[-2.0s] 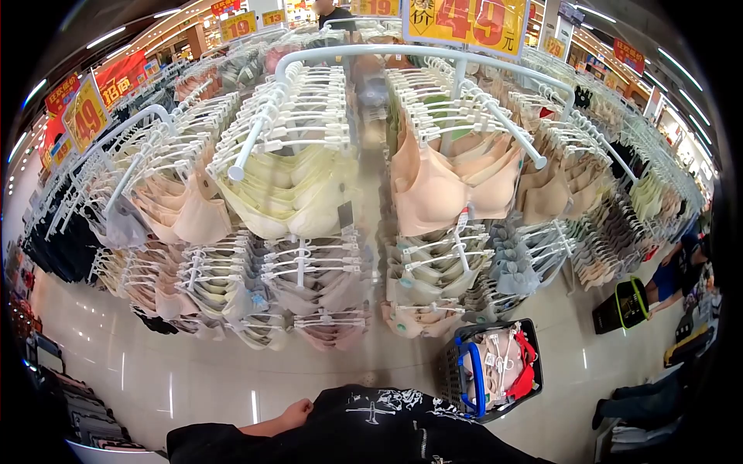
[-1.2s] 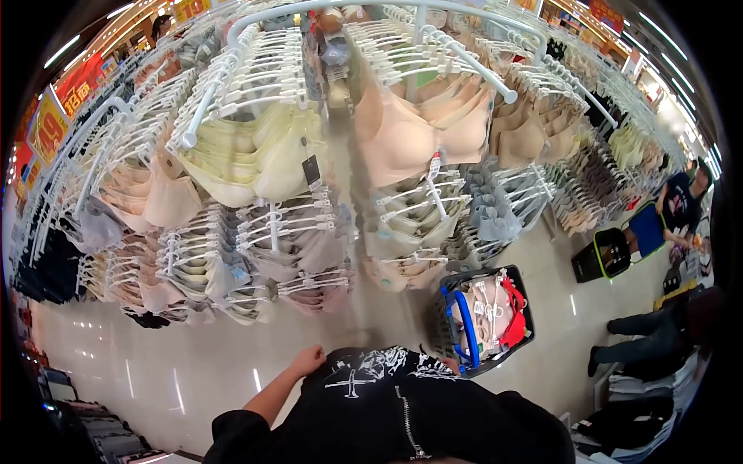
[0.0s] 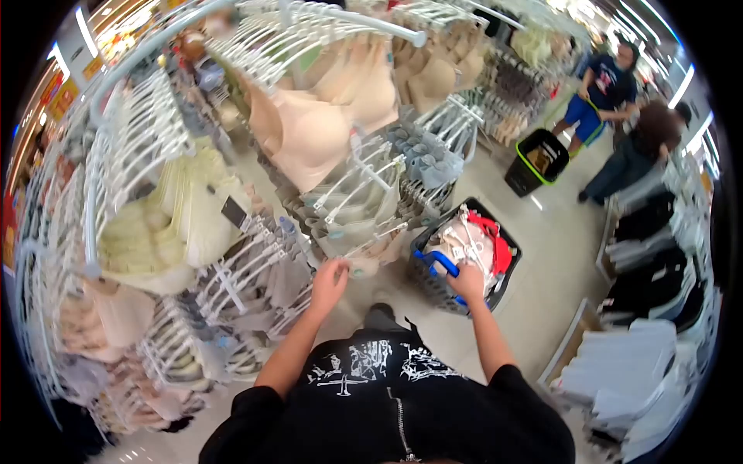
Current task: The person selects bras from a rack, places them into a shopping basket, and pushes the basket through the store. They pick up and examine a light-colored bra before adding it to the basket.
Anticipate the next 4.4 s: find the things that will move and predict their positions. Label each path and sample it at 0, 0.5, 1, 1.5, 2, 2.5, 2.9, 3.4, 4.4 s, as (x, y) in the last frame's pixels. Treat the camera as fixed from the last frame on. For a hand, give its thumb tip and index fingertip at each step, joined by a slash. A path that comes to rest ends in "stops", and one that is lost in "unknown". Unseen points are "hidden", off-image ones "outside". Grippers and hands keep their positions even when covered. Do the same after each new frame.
black shopping basket with blue handle: (467, 258) (477, 259) (479, 253) (486, 263) stops
pale gray-green bra on hanger: (360, 218) (360, 218) (400, 246) (410, 258) (374, 260) (362, 264) (396, 276) (432, 276) (463, 275)
left hand: (344, 271)/(343, 264) (348, 205)/(349, 202) (371, 230)/(375, 226) (312, 238)/(321, 229) (275, 267)/(283, 257) (270, 279)/(273, 267) (295, 276)/(299, 264) (338, 290)/(346, 281) (344, 291)/(353, 286)
right hand: (450, 276)/(458, 274) (450, 277)/(458, 274) (452, 267)/(458, 266) (493, 295)/(456, 282) (442, 288)/(429, 259) (397, 289)/(409, 267) (446, 291)/(443, 274) (455, 280)/(478, 269) (500, 274)/(518, 266)

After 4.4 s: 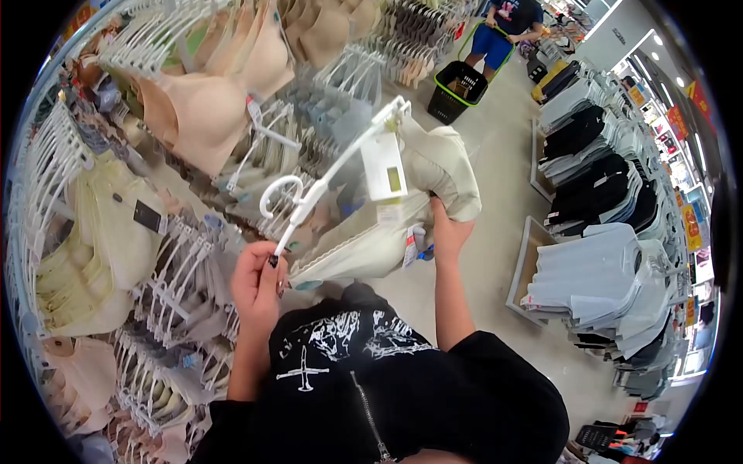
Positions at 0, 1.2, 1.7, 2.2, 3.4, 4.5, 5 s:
pale gray-green bra on hanger: (395, 209) (255, 269) (417, 206) (494, 196) (545, 237) (485, 112) (463, 130)
left hand: (270, 259)/(278, 251) (207, 320)/(201, 309) (365, 276)/(365, 257) (487, 231)/(490, 219) (480, 237)/(481, 228) (434, 105)/(441, 101) (433, 125)/(439, 118)
right hand: (435, 200)/(452, 188) (321, 277)/(304, 248) (402, 224)/(381, 213) (454, 220)/(442, 202) (471, 175)/(452, 162) (477, 169)/(475, 161) (468, 205)/(471, 201)

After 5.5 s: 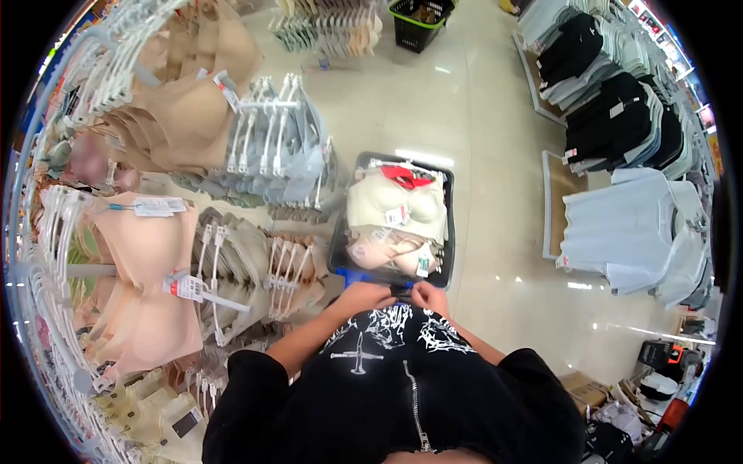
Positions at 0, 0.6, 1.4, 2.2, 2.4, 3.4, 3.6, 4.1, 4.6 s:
black shopping basket with blue handle: (395, 223) (396, 201) (407, 120) (356, 58) (343, 55) (305, 30) (296, 30) (258, 42) (218, 61)
left hand: (394, 303)/(385, 300) (402, 268)/(391, 266) (429, 152)/(420, 156) (393, 58)/(389, 66) (383, 45)/(380, 54) (337, 17)/(337, 21) (326, 17)/(327, 21) (283, 22)/(284, 26) (236, 34)/(237, 39)
right hand: (414, 290)/(414, 291) (425, 259)/(424, 262) (448, 144)/(449, 147) (401, 47)/(402, 49) (386, 41)/(388, 44) (331, 16)/(331, 19) (319, 14)/(320, 17) (279, 22)/(280, 24) (236, 35)/(238, 37)

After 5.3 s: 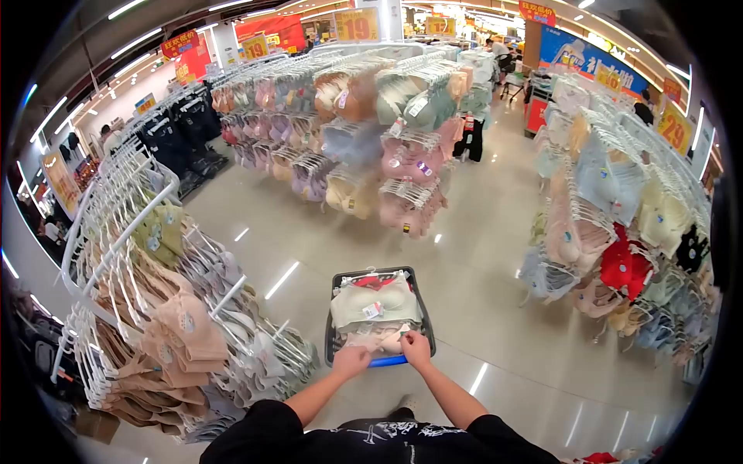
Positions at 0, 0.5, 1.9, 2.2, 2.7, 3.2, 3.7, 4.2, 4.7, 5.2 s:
black shopping basket with blue handle: (377, 314) (387, 263) (311, 178) (312, 158) (292, 151) (253, 159) (236, 153) (230, 138) (222, 132) (213, 140)
left hand: (370, 355)/(365, 357) (372, 320)/(368, 324) (331, 227)/(330, 233) (318, 219)/(317, 224) (299, 207)/(298, 212) (272, 193)/(271, 197) (252, 181)/(251, 184) (242, 178)/(241, 182) (165, 147)/(159, 152) (142, 162)/(146, 163)
right hand: (404, 337)/(405, 339) (401, 299)/(403, 300) (347, 226)/(349, 222) (334, 213)/(333, 211) (315, 202)/(315, 200) (286, 191)/(289, 188) (264, 181)/(267, 177) (249, 171)/(253, 169) (243, 167)/(246, 165) (245, 169)/(247, 165)

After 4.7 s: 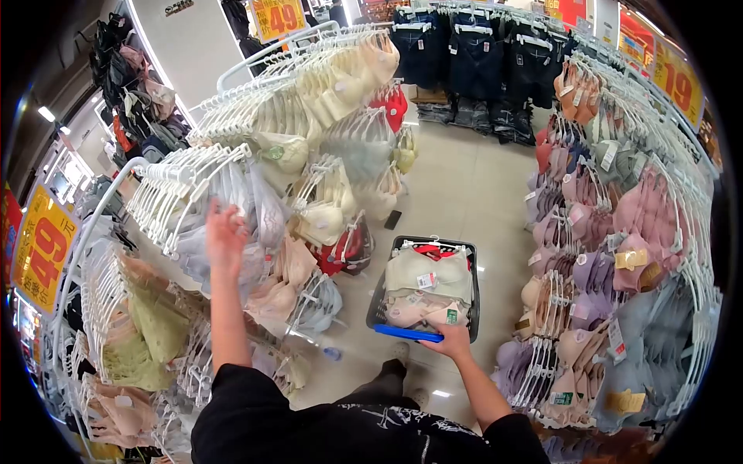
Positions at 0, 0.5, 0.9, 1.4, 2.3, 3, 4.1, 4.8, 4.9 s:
black shopping basket with blue handle: (426, 288) (424, 265) (426, 263) (435, 268) (448, 236) stops
light blue lace bra on hanger: (226, 246) (229, 234) (232, 236) (230, 230) (421, 276) (434, 278) (423, 281) (435, 276) (438, 277)
left hand: (217, 213)/(218, 198) (184, 193)/(202, 190) (184, 196)/(203, 196) (200, 186)/(218, 185) (334, 206)/(346, 178) (418, 247)/(417, 238) (420, 257)/(418, 250) (434, 261)/(427, 236) (429, 264)/(426, 237)
right hand: (422, 342)/(439, 336) (425, 340)/(442, 334) (433, 341)/(442, 332) (446, 314)/(436, 320) (426, 288)/(423, 280) (439, 275)/(446, 263) (446, 271)/(438, 269) (441, 273)/(434, 263) (440, 273)/(437, 261)

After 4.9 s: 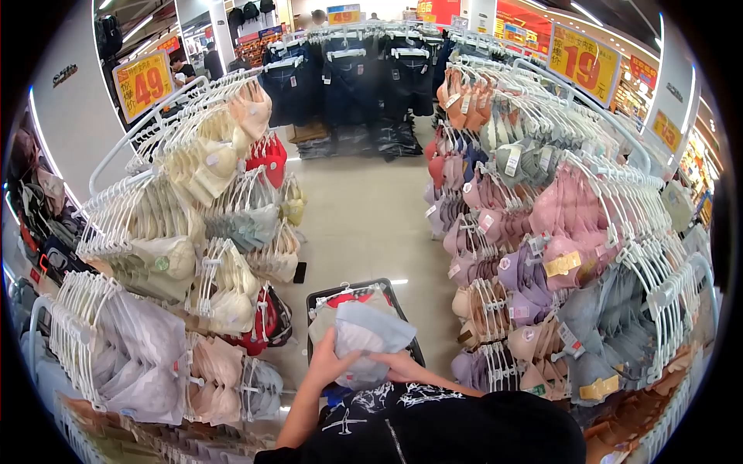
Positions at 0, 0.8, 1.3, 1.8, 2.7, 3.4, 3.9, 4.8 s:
black shopping basket with blue handle: (366, 319) (366, 319) (366, 319) (366, 319) (366, 319) (366, 319) (366, 319) (353, 332)
light blue lace bra on hanger: (367, 342) (355, 346) (362, 349) (361, 349) (354, 331) (370, 329) (337, 329) (339, 325)
left hand: (355, 351)/(342, 325) (335, 338)/(331, 330) (341, 347)/(341, 341) (350, 355)/(350, 344) (341, 341)/(346, 323) (358, 370)/(358, 355) (311, 307)/(302, 309) (352, 389)/(349, 392)
right hand: (370, 356)/(362, 342) (385, 353)/(367, 340) (381, 353)/(365, 341) (378, 354)/(365, 344) (370, 334)/(366, 316) (412, 299)/(403, 293) (398, 312)/(387, 306) (378, 390)/(375, 388)

